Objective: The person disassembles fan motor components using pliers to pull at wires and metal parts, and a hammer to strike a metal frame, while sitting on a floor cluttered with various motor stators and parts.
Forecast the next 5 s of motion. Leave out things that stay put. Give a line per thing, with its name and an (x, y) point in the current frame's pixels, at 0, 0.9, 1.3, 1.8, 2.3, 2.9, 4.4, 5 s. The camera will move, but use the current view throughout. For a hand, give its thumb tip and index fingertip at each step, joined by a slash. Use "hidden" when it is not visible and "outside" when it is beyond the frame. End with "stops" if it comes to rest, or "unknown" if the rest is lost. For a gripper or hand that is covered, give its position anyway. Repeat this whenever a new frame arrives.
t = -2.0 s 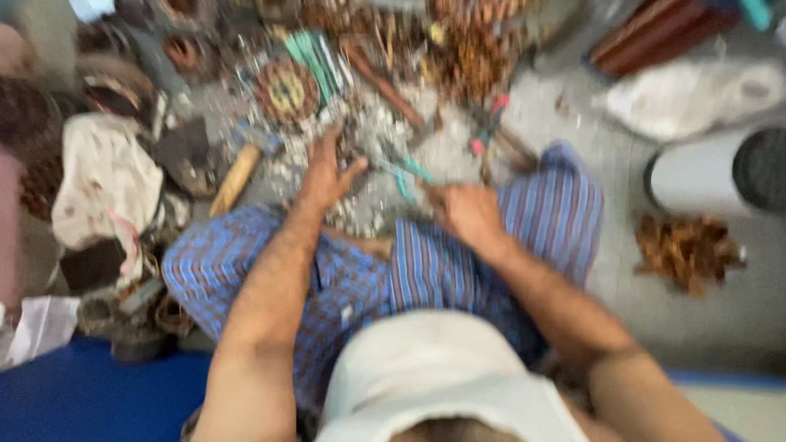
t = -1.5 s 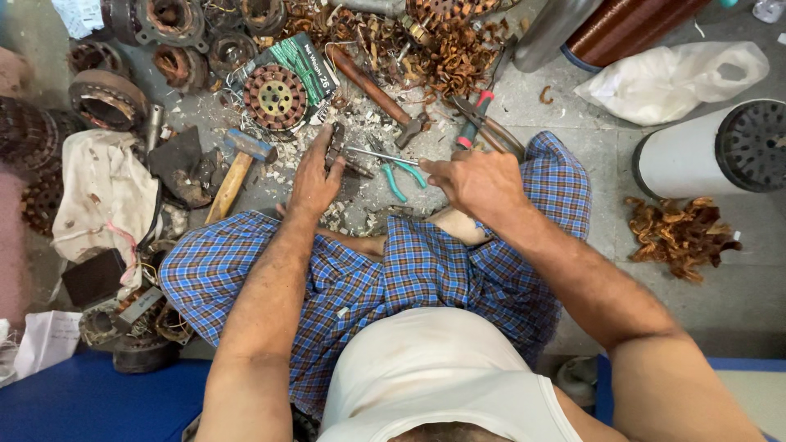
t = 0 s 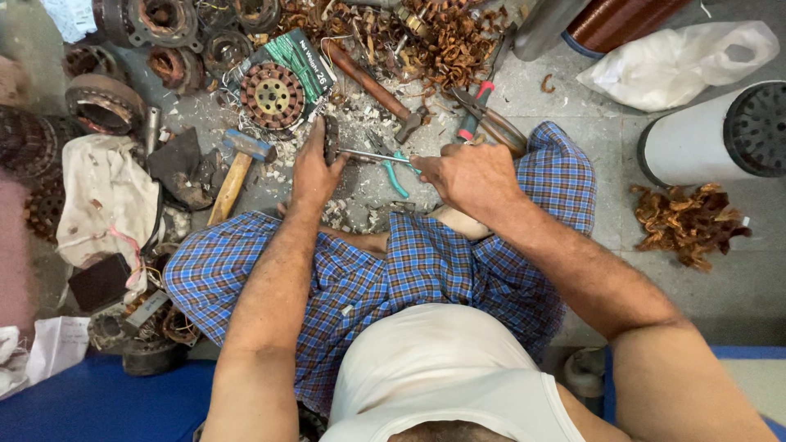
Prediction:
red-handled screwdriver: (416, 163) (417, 160) (414, 148) (412, 146) (419, 161) (390, 132) (387, 133) (421, 153)
right hand: (425, 177)/(416, 162) (433, 175)/(420, 160) (424, 161)/(411, 148) (413, 157)/(404, 146) (430, 178)/(419, 162) (394, 131)/(393, 136) (402, 137)/(402, 138) (436, 171)/(426, 154)

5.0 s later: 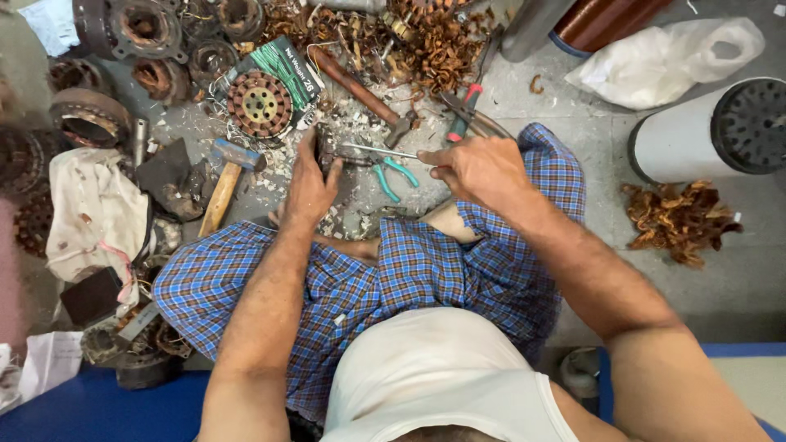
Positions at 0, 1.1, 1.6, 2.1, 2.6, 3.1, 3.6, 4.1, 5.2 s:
round fan stator with copper coils and shaft: (324, 146) (330, 153) (336, 166) (322, 148) (324, 147) (324, 148) (325, 144) (321, 149) (323, 151)
red-handled screwdriver: (421, 157) (404, 162) (412, 176) (419, 155) (404, 141) (391, 138) (412, 166) (413, 155) (424, 160)
left hand: (342, 162)/(312, 128) (350, 163)/(324, 125) (341, 164)/(320, 135) (325, 172)/(313, 136) (326, 170)/(316, 136) (327, 167)/(315, 128) (329, 164)/(313, 125) (333, 160)/(306, 137) (331, 154)/(311, 136)
right hand: (437, 174)/(426, 158) (408, 170)/(399, 168) (408, 183)/(398, 170) (420, 163)/(414, 159) (415, 154)/(419, 148) (408, 154)/(415, 146) (413, 178)/(407, 170) (416, 174)/(412, 164) (431, 173)/(433, 163)

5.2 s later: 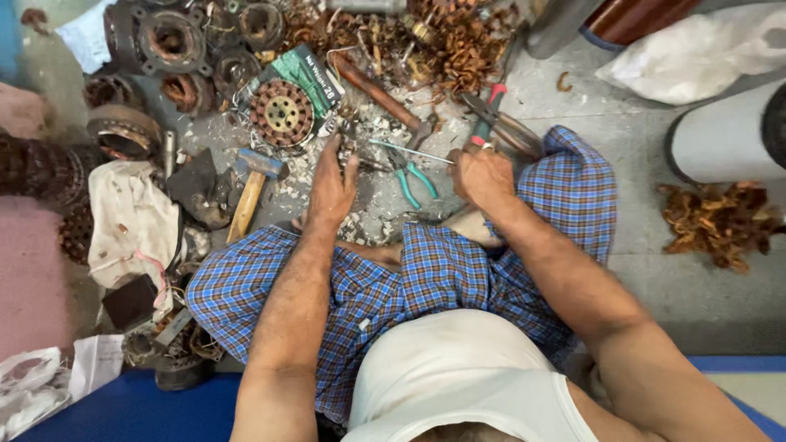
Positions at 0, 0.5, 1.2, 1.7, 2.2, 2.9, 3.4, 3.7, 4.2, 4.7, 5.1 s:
round fan stator with copper coils and shaft: (345, 150) (341, 152) (336, 148) (334, 149) (342, 155) (286, 133) (288, 135) (280, 135) (275, 126) (230, 127) (196, 130)
red-handled screwdriver: (450, 162) (455, 157) (493, 155) stops
teal-handled long-nose pliers: (407, 172) (407, 172) (407, 172) (427, 172) (366, 117) (358, 160) (365, 167) (357, 193) (306, 184) outside outside
left hand: (354, 153)/(333, 135) (308, 147)/(311, 146) (287, 147)/(309, 143) (276, 150)/(304, 143) (294, 142)/(314, 136) (261, 135)/(274, 131) (277, 140)/(270, 128) (272, 145)/(273, 125) (258, 128)/(249, 135) (219, 127)/(213, 135) (180, 134)/(187, 146)
right hand: (455, 173)/(457, 163) (427, 182)/(432, 148) (407, 175)/(411, 163) (428, 197)/(444, 177) (358, 163)/(375, 141) (352, 173)/(381, 175) (359, 180)/(386, 180) (354, 195)/(376, 213) (304, 201)/(332, 182) outside outside

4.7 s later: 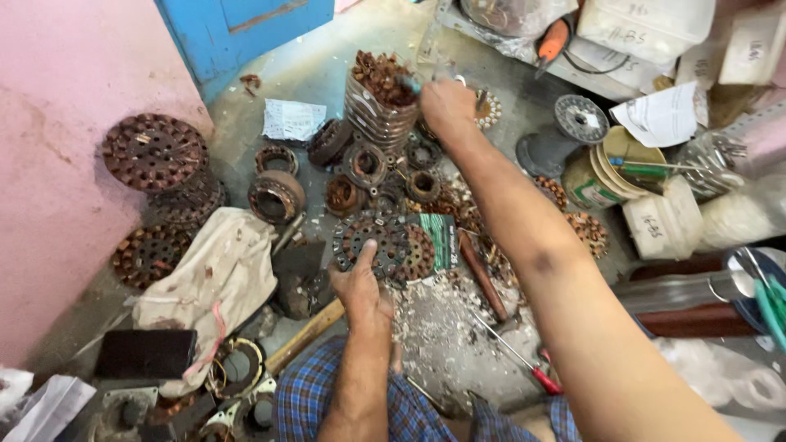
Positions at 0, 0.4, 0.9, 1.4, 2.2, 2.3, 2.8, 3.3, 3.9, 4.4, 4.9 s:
round fan stator with copper coils and shaft: (371, 244) (352, 235) (361, 243) (337, 244) (352, 246) (353, 245) (338, 257) (343, 232) (342, 242) (349, 252) (334, 251)
teal-handled long-nose pliers: (414, 86) (419, 96) (363, 44) (394, 67) (418, 291) (412, 309) (423, 270) (390, 80) (436, 213) (423, 290) (432, 219)
left hand: (372, 243)/(343, 239) (351, 237)/(321, 237) (360, 241)/(343, 236) (333, 229)/(315, 223) (349, 249)/(306, 245) (350, 248)/(307, 247) (332, 248)/(311, 248) (350, 236)/(312, 231) (344, 244)/(304, 243) (356, 250)/(325, 231) (340, 248)/(312, 249)
right hand: (426, 97)/(428, 99) (433, 103)/(434, 106) (372, 57)/(375, 48) (382, 62)/(391, 57) (421, 299)/(415, 312) (425, 295)/(424, 325) (414, 282)/(424, 283) (404, 94)/(407, 93) (435, 235)/(439, 239) (418, 294)/(421, 314) (420, 236)/(429, 237)

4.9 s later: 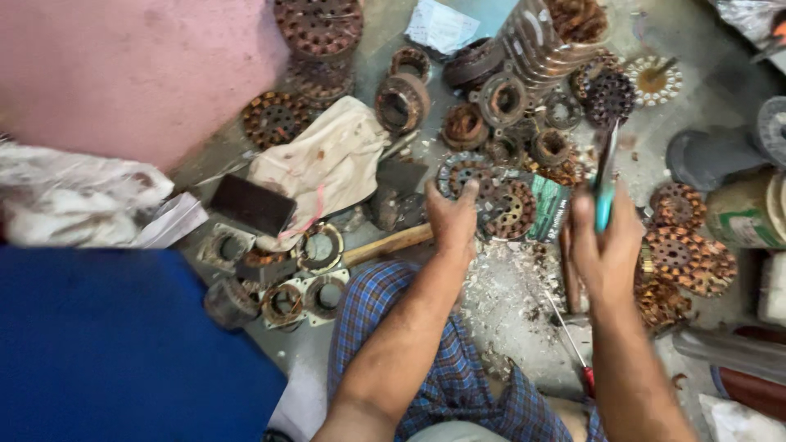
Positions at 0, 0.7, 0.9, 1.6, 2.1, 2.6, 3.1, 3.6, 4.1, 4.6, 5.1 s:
round fan stator with copper coils and shaft: (468, 182) (492, 168) (485, 175) (518, 185) (485, 175) (497, 160) (506, 151) (494, 172) (486, 177) (500, 174) (528, 184)
teal-handled long-nose pliers: (605, 188) (616, 27) (611, 112) (549, 259) (608, 191) (607, 8) (650, 56) (605, 22) (624, 77) (563, 245) (552, 261)
left hand: (478, 181)/(445, 171) (497, 159)/(468, 150) (492, 169)/(459, 159) (524, 188)/(495, 159) (494, 174)/(463, 161) (506, 162)/(463, 156) (509, 152)/(480, 134) (503, 166)/(452, 163) (495, 166)/(459, 151) (512, 173)/(458, 157) (533, 190)/(503, 158)
right hand: (580, 200)/(583, 205) (622, 55)/(632, 40) (603, 144)/(603, 151) (541, 265)/(530, 283) (586, 200)/(599, 212) (617, 40)/(621, 40) (640, 88)/(632, 85) (615, 46)/(622, 18) (616, 103)/(620, 99) (557, 269)/(562, 281) (551, 262)/(535, 286)

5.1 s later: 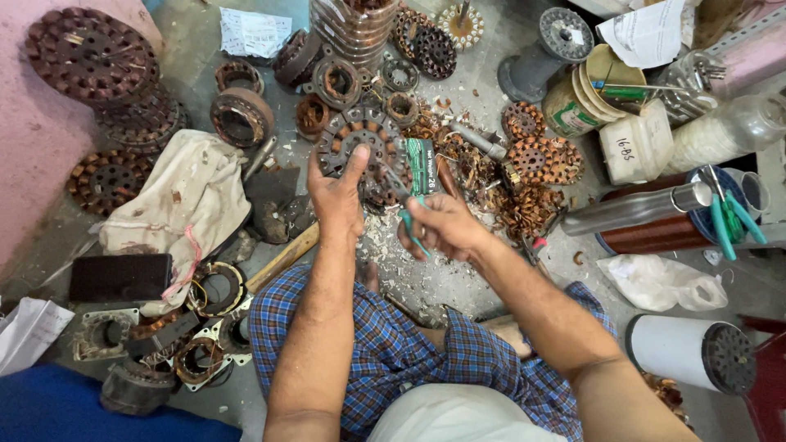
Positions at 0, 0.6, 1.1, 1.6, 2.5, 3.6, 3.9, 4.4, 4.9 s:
round fan stator with copper coils and shaft: (361, 150) (355, 154) (352, 151) (340, 147) (358, 149) (341, 164) (340, 160) (332, 152) (349, 152)
teal-handled long-nose pliers: (409, 206) (412, 207) outside outside (432, 205) (432, 139) outside (394, 26) (427, 190)
left hand: (362, 154)/(334, 136) (358, 154)/(332, 147) (351, 147)/(324, 147) (339, 137)/(316, 134) (360, 154)/(335, 142) (343, 159)/(317, 162) (345, 157)/(316, 150) (331, 142)/(305, 141) (351, 146)/(312, 144)
right hand: (406, 207)/(407, 232) (408, 218)/(423, 206) outside (419, 38)/(429, 28) (429, 220)/(431, 229) (424, 164)/(425, 165) (415, 13)/outside (397, 53)/(403, 54) (429, 210)/(437, 217)

